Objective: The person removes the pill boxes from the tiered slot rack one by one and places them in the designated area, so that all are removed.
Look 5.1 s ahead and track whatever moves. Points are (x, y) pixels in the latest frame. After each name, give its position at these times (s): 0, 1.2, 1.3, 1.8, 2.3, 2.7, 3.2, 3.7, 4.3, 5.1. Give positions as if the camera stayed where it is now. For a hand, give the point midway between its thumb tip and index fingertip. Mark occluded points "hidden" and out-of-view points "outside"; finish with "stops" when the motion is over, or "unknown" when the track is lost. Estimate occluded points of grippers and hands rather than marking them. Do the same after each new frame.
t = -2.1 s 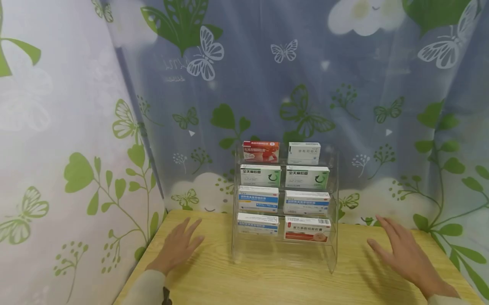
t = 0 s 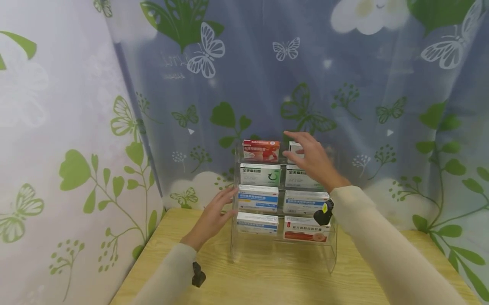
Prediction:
red pill box: (261, 152) (261, 143) (263, 139) (270, 148) (280, 193) (273, 241) (265, 279) (254, 290) stops
right hand: (282, 144) (270, 139) (271, 136) (282, 143) (293, 185) (285, 228) (275, 261) (266, 270) (262, 272) (270, 249)

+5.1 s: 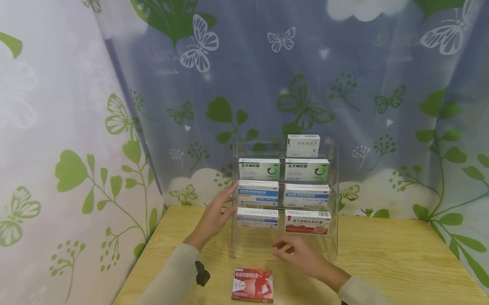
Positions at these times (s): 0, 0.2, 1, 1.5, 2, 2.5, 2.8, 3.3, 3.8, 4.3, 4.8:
small white pill box: (303, 147) (303, 147) (303, 147) (303, 147) (303, 146) (301, 146) (300, 134) (302, 150) (305, 211) (299, 264) (294, 287)
right hand: (270, 243) (276, 228) (305, 147) (309, 137) (308, 140) (308, 141) (308, 130) (313, 143) (314, 197) (307, 245) (300, 267)

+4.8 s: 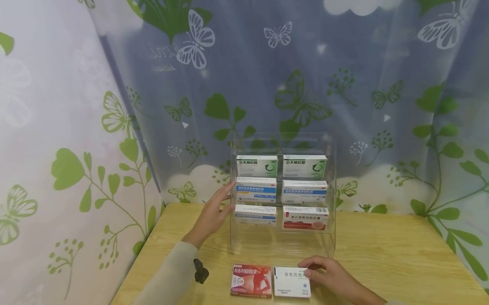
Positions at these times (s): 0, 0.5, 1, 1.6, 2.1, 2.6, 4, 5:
green and white pill box: (257, 166) (257, 166) (257, 166) (257, 166) (257, 166) (257, 166) (262, 156) (316, 228)
right hand: (299, 263) (296, 267) (296, 266) (297, 232) (293, 180) (273, 158) (275, 151) (326, 214)

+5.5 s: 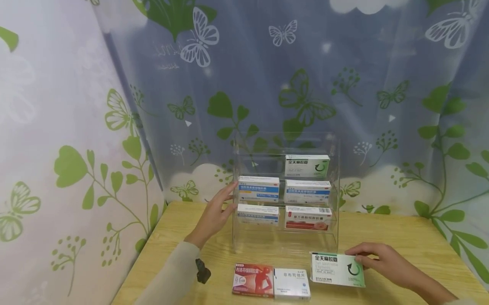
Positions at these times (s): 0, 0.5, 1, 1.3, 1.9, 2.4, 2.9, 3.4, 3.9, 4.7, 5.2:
green and white pill box: (338, 270) (339, 285) (334, 286) stops
green and white pill box: (307, 166) (307, 166) (307, 166) (307, 166) (307, 166) (307, 166) (307, 166) (307, 166) (301, 167) (303, 151) (337, 163)
right hand: (344, 251) (344, 264) (338, 266) (338, 266) (343, 236) (353, 195) (340, 169) (320, 159) (309, 162) (316, 147) (351, 160)

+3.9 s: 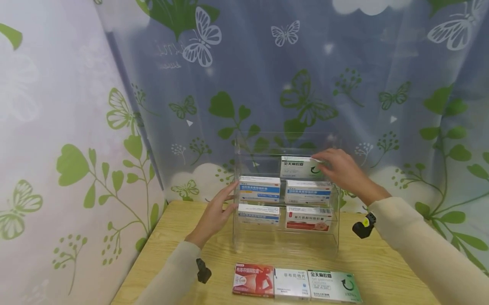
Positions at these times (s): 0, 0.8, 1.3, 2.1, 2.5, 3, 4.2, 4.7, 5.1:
green and white pill box: (303, 168) (304, 151) (339, 164) (375, 234) (389, 275) (389, 290) (382, 290) stops
right hand: (311, 162) (317, 148) (353, 160) (383, 223) (392, 254) (390, 270) (383, 254) (374, 205) (347, 181)

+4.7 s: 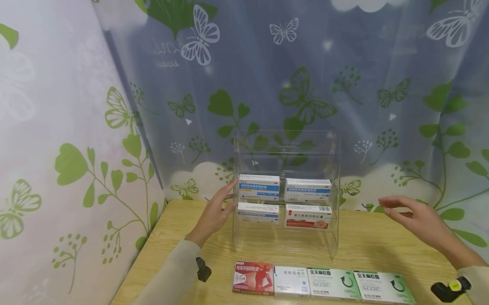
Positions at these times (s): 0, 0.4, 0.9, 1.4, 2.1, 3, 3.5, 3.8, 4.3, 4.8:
blue and white pill box: (308, 191) (308, 191) (308, 191) (306, 191) (302, 184) (284, 247) (257, 289) (248, 301) stops
right hand: (373, 203) (346, 179) (315, 178) (312, 185) (309, 176) (292, 229) (267, 266) (257, 281) (252, 289) (255, 290)

